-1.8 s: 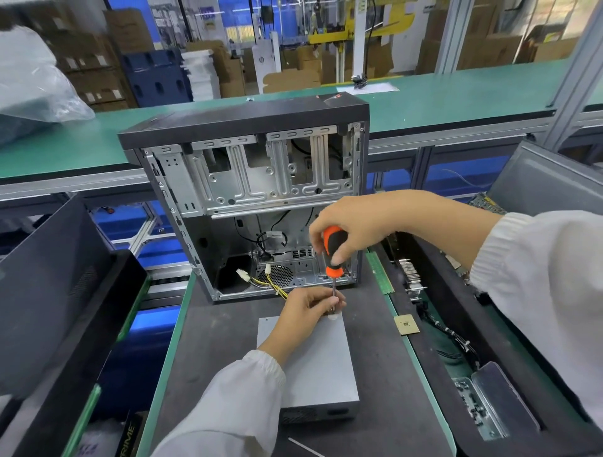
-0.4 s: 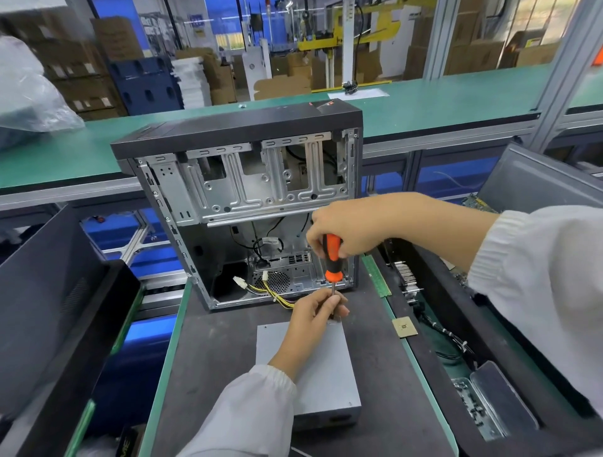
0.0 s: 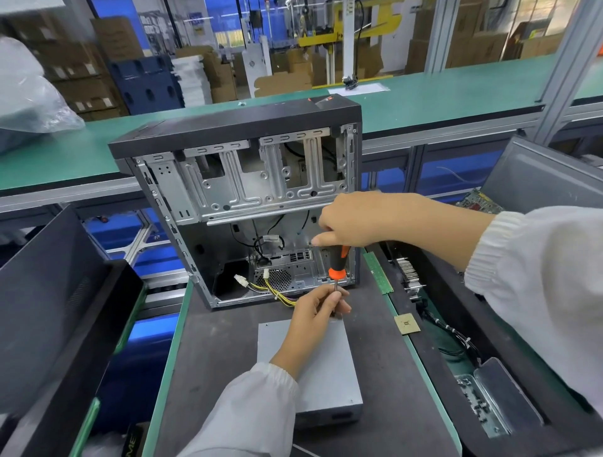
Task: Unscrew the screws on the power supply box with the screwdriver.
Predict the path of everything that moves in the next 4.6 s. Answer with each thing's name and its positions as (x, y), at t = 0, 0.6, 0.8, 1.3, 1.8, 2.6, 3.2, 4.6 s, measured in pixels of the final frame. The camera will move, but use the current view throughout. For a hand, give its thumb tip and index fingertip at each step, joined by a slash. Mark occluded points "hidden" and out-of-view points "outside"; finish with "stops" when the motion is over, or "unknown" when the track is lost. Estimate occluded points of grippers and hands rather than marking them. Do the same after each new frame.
right hand: (311, 239)/(343, 234) (333, 252)/(330, 248) (309, 259)/(337, 236) (309, 258)/(331, 235) (311, 246)/(345, 228) (332, 251)/(320, 241) (338, 264)/(312, 250) (331, 248)/(327, 243)

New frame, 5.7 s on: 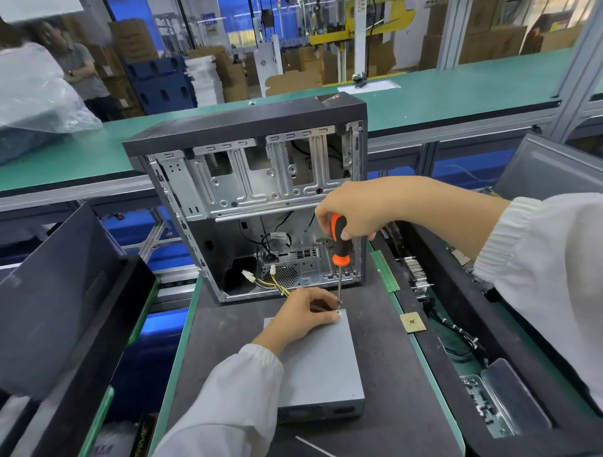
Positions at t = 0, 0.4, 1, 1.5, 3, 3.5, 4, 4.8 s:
orange and black screwdriver: (341, 256) (324, 250) (200, 332) (203, 373) (241, 376) (243, 375) (236, 389) (234, 383)
small silver screw: (339, 309) (319, 300) (179, 422) (211, 430) hidden hidden hidden hidden
left hand: (339, 315)/(339, 306) (319, 303)/(316, 304) (178, 425)/(177, 427) (209, 429)/(214, 413) (267, 408)/(273, 391) (265, 408)/(273, 390) (265, 412)/(270, 396) (266, 408)/(269, 395)
right hand: (344, 228)/(330, 230) (325, 222)/(314, 225) (198, 306)/(190, 305) (200, 352)/(195, 346) (236, 348)/(229, 340) (237, 346)/(234, 338) (230, 364)/(229, 356) (228, 353)/(228, 345)

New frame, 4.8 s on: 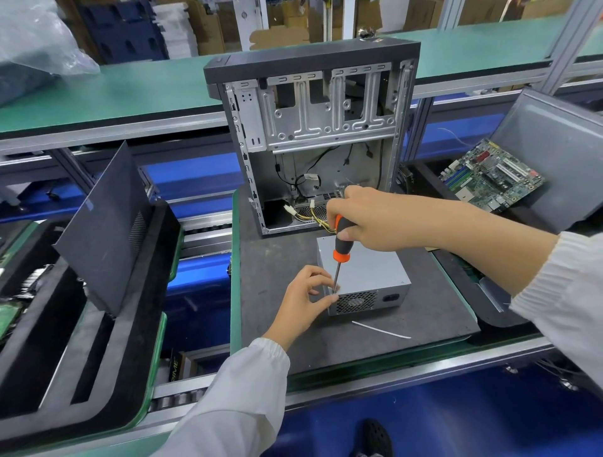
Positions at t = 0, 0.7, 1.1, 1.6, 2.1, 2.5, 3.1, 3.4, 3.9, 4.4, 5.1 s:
small silver screw: (334, 293) (337, 290) (336, 289) (333, 292) (336, 292) (337, 292) (338, 292) (337, 292) (342, 289) (345, 290) (348, 287)
left hand: (338, 293)/(339, 285) (335, 286)/(342, 284) (335, 285)/(340, 285) (332, 282)/(340, 280) (341, 282)/(346, 285) (340, 277)/(345, 277) (343, 272)/(347, 275) (343, 269)/(350, 272) (346, 261)/(355, 261) (342, 260)/(349, 255) (339, 262)/(345, 261)
right hand: (335, 232)/(334, 228) (336, 231)/(333, 225) (331, 225)/(340, 216) (345, 237)/(326, 238) (319, 224)/(346, 217) (314, 231)/(341, 210) (309, 212)/(351, 208) (340, 229)/(321, 227) (345, 230)/(328, 227) (338, 227)/(325, 222) (331, 245)/(315, 223)

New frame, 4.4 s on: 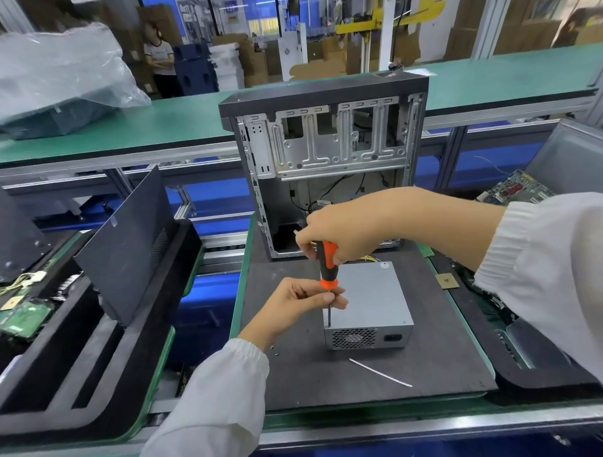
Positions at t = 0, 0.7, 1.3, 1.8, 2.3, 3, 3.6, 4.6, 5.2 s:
orange and black screwdriver: (329, 281) (330, 280) (332, 280) (330, 282) (331, 281) (331, 282) (335, 280) (334, 274) (334, 265)
left hand: (333, 293)/(343, 288) (331, 295)/(339, 294) (336, 294)/(345, 293) (339, 302)/(338, 294) (338, 301)/(341, 295) (338, 305)/(338, 303) (339, 305)/(346, 302) (336, 330)/(333, 321) (326, 313)/(323, 312)
right hand: (327, 259)/(315, 253) (315, 278)/(305, 253) (337, 263)/(316, 258) (333, 261)/(320, 262) (297, 255)/(345, 248) (306, 257)/(336, 253) (313, 253)/(337, 247) (331, 250)/(330, 248) (330, 238)/(328, 238)

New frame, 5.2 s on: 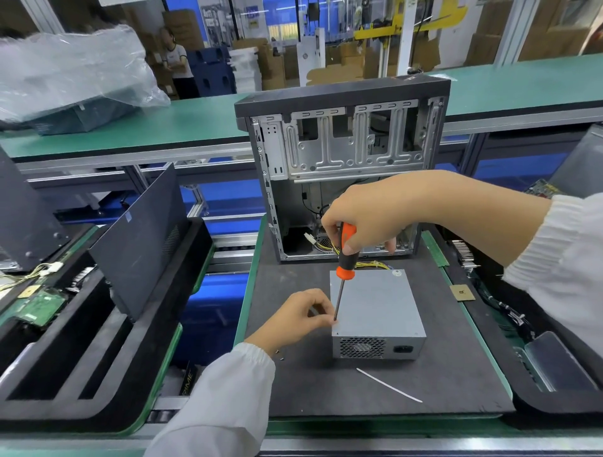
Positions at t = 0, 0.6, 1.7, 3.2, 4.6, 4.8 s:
orange and black screwdriver: (345, 270) (321, 282) (451, 286) (449, 290) (444, 287) (436, 290)
small silver screw: (334, 321) (286, 344) hidden hidden hidden hidden
left hand: (335, 319)/(332, 318) (287, 343)/(286, 344) (419, 337)/(429, 318) (419, 324)/(427, 325) (427, 317)/(436, 325) (426, 319)/(431, 326)
right hand: (342, 243)/(340, 242) (316, 263)/(318, 258) (442, 261)/(446, 263) (441, 266)/(444, 264) (419, 252)/(453, 252) (434, 273)/(417, 270)

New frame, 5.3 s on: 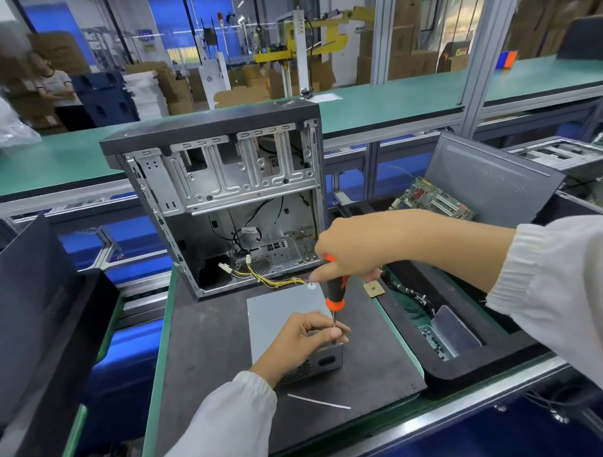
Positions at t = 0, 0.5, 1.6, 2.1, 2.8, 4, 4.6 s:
right hand: (311, 279)/(345, 265) (305, 272)/(347, 261) (329, 264)/(333, 258) (329, 275)/(329, 266) (307, 285)/(333, 254) (323, 272)/(338, 264) (325, 292)/(323, 264)

